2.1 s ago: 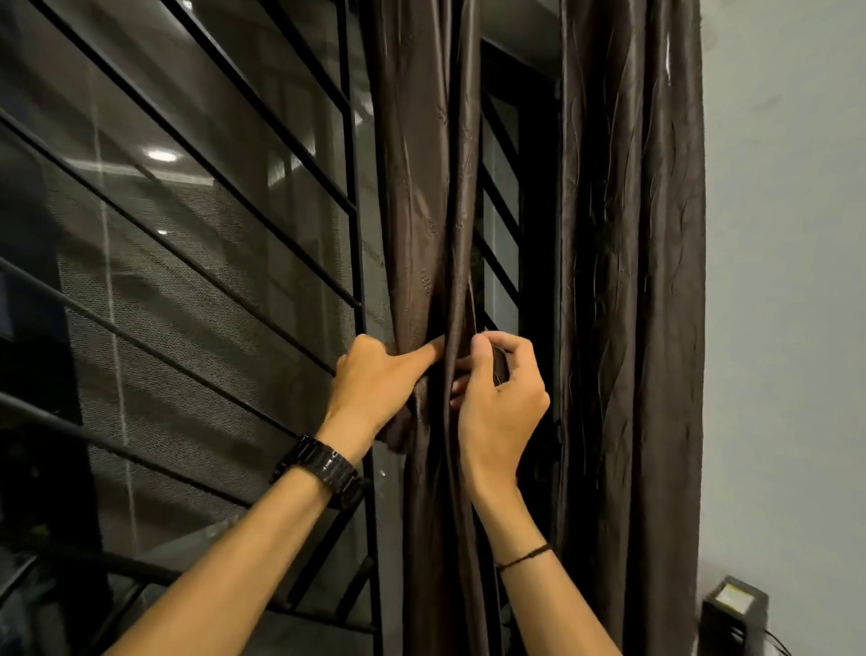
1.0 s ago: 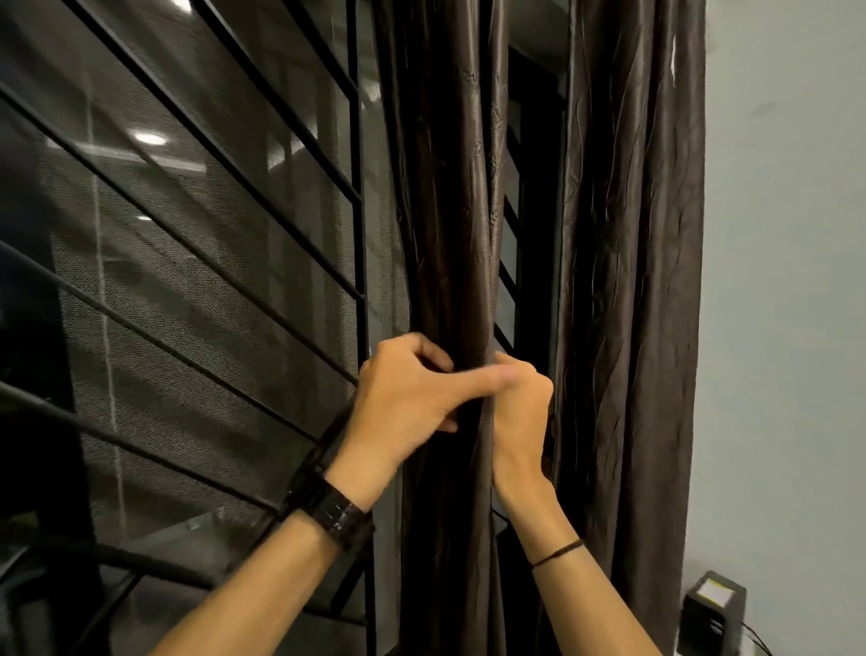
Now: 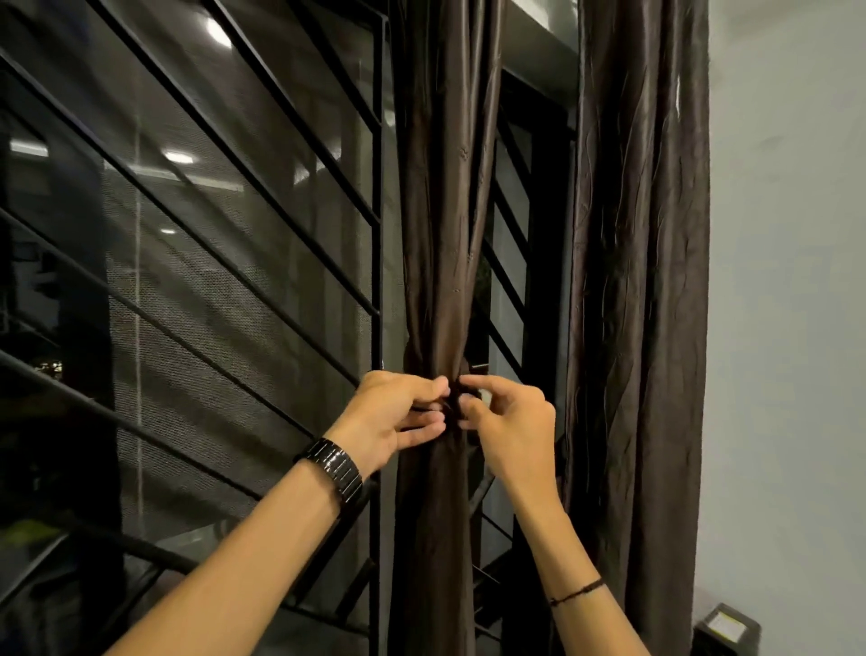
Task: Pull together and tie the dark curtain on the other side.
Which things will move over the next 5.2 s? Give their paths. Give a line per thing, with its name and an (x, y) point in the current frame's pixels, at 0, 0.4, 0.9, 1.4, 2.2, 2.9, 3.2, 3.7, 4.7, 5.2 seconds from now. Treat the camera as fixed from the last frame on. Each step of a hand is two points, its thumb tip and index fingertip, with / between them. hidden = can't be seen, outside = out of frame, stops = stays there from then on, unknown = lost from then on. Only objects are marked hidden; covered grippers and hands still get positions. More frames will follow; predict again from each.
dark brown curtain panel: (441, 304) (447, 307) (452, 307) (450, 295) (439, 330) (465, 317) (458, 317) (459, 304) (428, 170) (428, 170)
dark curtain tie with white tag: (453, 395) (449, 405) (454, 407) (448, 370) (439, 386) (458, 389) (448, 385) (451, 383) (391, 340) hidden
left hand: (449, 380)/(452, 396) (448, 380)/(459, 386) (456, 383)/(466, 391) (439, 371)/(446, 385) (430, 390)/(423, 391) (426, 384)/(425, 404) (433, 383)/(423, 404) (430, 380)/(429, 392) (562, 260)/(567, 199) (641, 240)/(632, 195)
right hand: (463, 393)/(460, 374) (453, 413)/(451, 401) (465, 416)/(465, 394) (455, 354)/(449, 350) (414, 401)/(444, 389) (476, 407)/(475, 397) (412, 393)/(434, 411) (435, 390)/(437, 400) (552, 271)/(578, 232) (651, 243)/(667, 219)

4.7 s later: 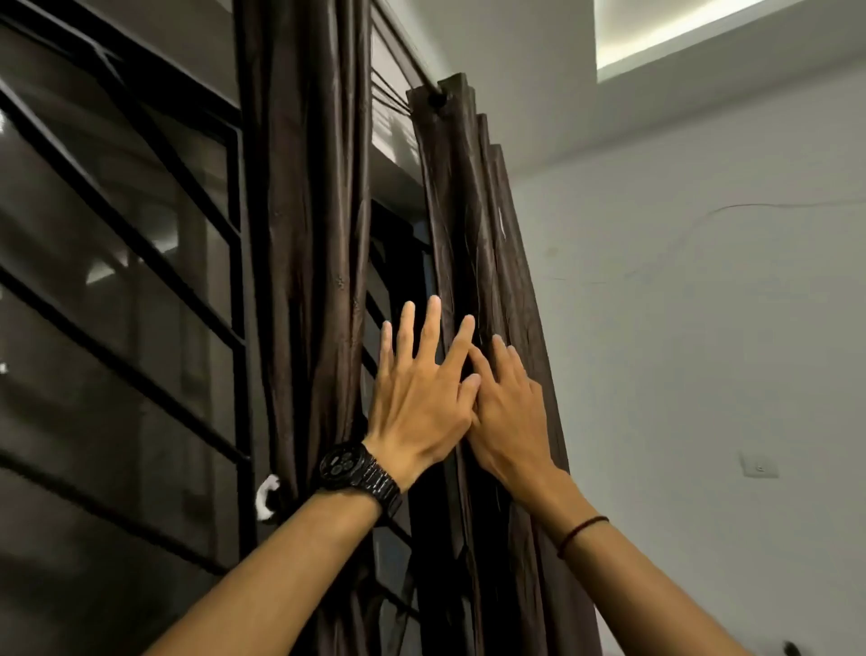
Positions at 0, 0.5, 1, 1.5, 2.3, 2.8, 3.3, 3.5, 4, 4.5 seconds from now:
dark brown curtain panel: (498, 365) (498, 365) (506, 312) (484, 293) (487, 272) (494, 309) (487, 399) (487, 429) (451, 451) (444, 457)
left hand: (473, 373)/(467, 314) (515, 340)/(498, 301) (501, 318)/(508, 267) (456, 299)/(440, 248) (495, 243)/(466, 208) (495, 321)/(474, 284) (496, 411)/(470, 366) (478, 443)/(467, 412) (437, 549)/(428, 529) (432, 571)/(427, 569)
right hand: (460, 383)/(474, 341) (519, 340)/(525, 318) (500, 301)/(510, 298) (456, 254)/(474, 277) (472, 236)/(475, 245) (498, 322)/(486, 307) (498, 411)/(488, 391) (498, 451)/(490, 414) (488, 537)/(478, 500) (491, 571)/(484, 546)

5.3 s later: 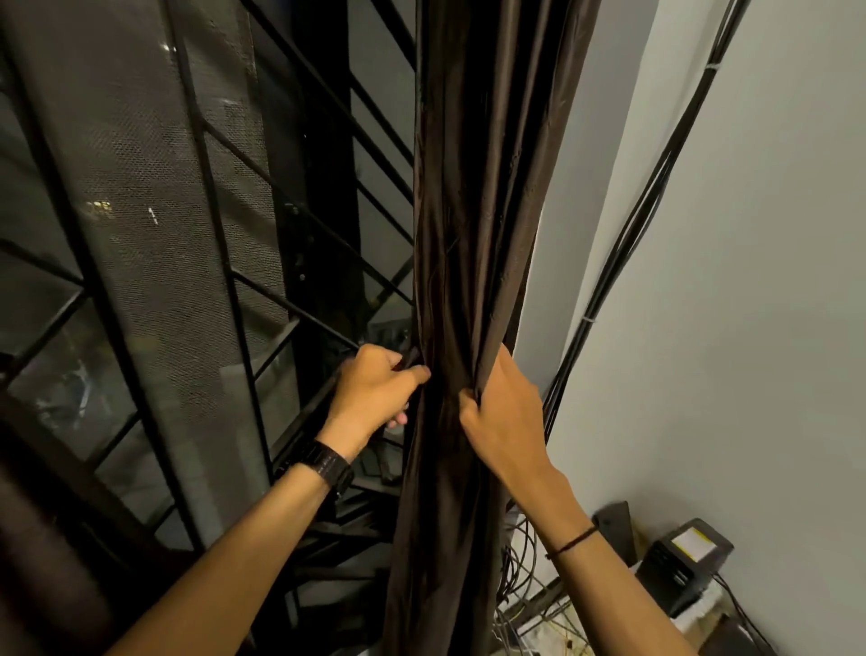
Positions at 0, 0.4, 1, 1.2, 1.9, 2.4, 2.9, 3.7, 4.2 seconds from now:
dark brown curtain panel: (467, 311) (461, 306) (465, 301) (462, 295) (494, 300) (533, 313) (535, 316) (530, 341) (552, 333)
dark fabric curtain tie: (409, 360) hidden hidden hidden (529, 374) (537, 391) (524, 388) (532, 408) (541, 405)
left hand: (425, 369)/(405, 389) (467, 356)/(460, 328) (459, 350)/(452, 346) (444, 355)/(443, 340) (494, 341)/(470, 384) (504, 381)/(530, 410) (533, 399)/(541, 403) (535, 405)/(533, 399) (541, 423)/(546, 403)
right hand: (469, 393)/(464, 338) (422, 428)/(411, 391) (468, 357)/(447, 333) (484, 360)/(459, 348) (519, 354)/(519, 393) (553, 387)/(558, 381) (541, 399)/(542, 387) (569, 439)/(541, 408) (579, 419)/(562, 403)

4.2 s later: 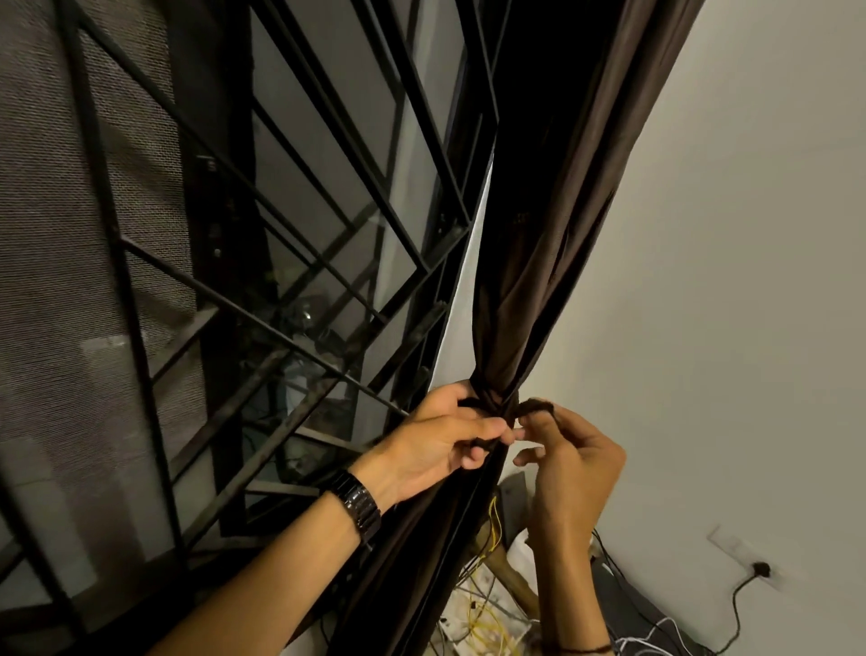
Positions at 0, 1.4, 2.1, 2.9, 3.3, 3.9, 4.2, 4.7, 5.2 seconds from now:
dark brown curtain panel: (514, 331) (525, 289) (524, 325) (518, 293) (516, 256) outside outside outside hidden
dark fabric curtain tie: (503, 406) (480, 392) (505, 408) (494, 407) (482, 399) hidden hidden hidden hidden
left hand: (505, 425)/(508, 403) (477, 399)/(474, 402) (495, 416)/(500, 413) (482, 410)/(479, 408) (456, 375)/(445, 352) outside outside (762, 9)/outside unknown
right hand: (539, 418)/(526, 404) (480, 413)/(496, 408) (527, 428)/(512, 407) (503, 419)/(512, 434) (517, 431)/(532, 440) outside outside outside outside

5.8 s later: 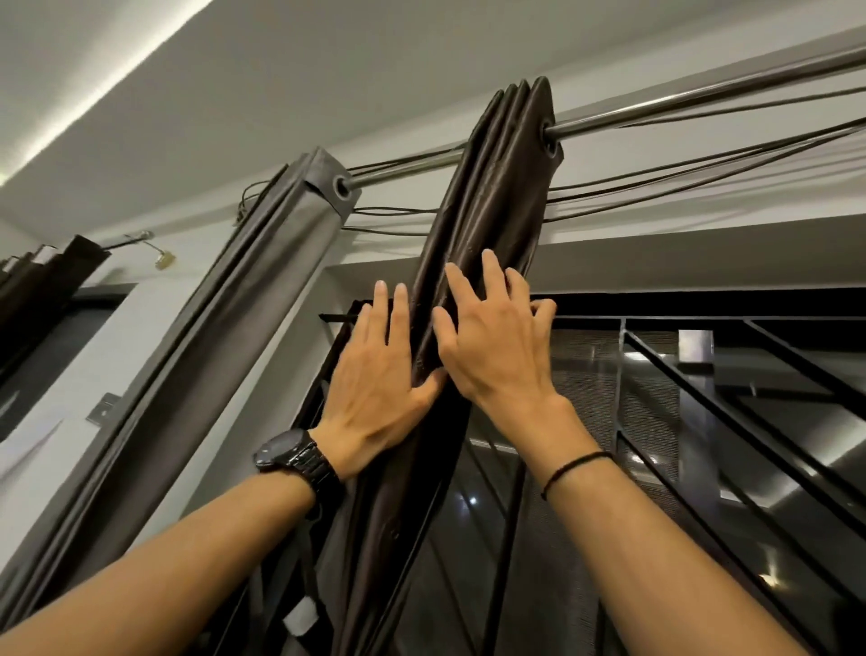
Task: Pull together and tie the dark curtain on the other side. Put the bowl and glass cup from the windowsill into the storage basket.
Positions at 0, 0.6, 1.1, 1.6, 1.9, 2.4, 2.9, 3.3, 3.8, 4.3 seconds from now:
dark brown curtain panel: (440, 365) (594, 310) outside hidden hidden hidden hidden hidden hidden hidden
left hand: (450, 364)/(395, 287) (649, 359)/(623, 295) outside (658, 496)/(618, 385) (351, 462)/(337, 373) outside/(223, 568) outside outside unknown
right hand: (438, 306)/(454, 260) (646, 296)/(630, 240) outside (576, 369)/(578, 315) (363, 427)/(392, 372) (215, 653)/(267, 580) outside outside unknown

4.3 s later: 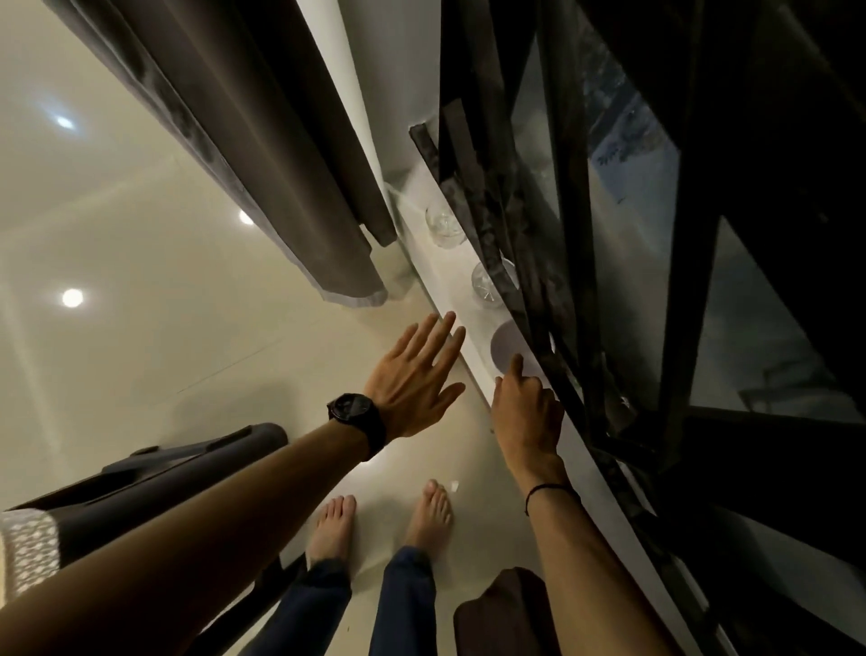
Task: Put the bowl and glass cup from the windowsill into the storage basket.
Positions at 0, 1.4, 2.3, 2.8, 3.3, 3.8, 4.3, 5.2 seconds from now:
small white bowl: (513, 348) outside outside outside stops
clear glass cup: (491, 283) (491, 283) (491, 283) (491, 283) (491, 283) (496, 285) (343, 322) outside
left hand: (465, 383)/(459, 326) outside outside outside (409, 347)/(391, 286) (439, 355)/(416, 308) (285, 391)/(243, 345) outside
right hand: (501, 380)/(522, 352) outside outside (56, 465)/(81, 378) (444, 334)/(471, 296) (478, 312)/(487, 311) (354, 353)/(353, 341) outside

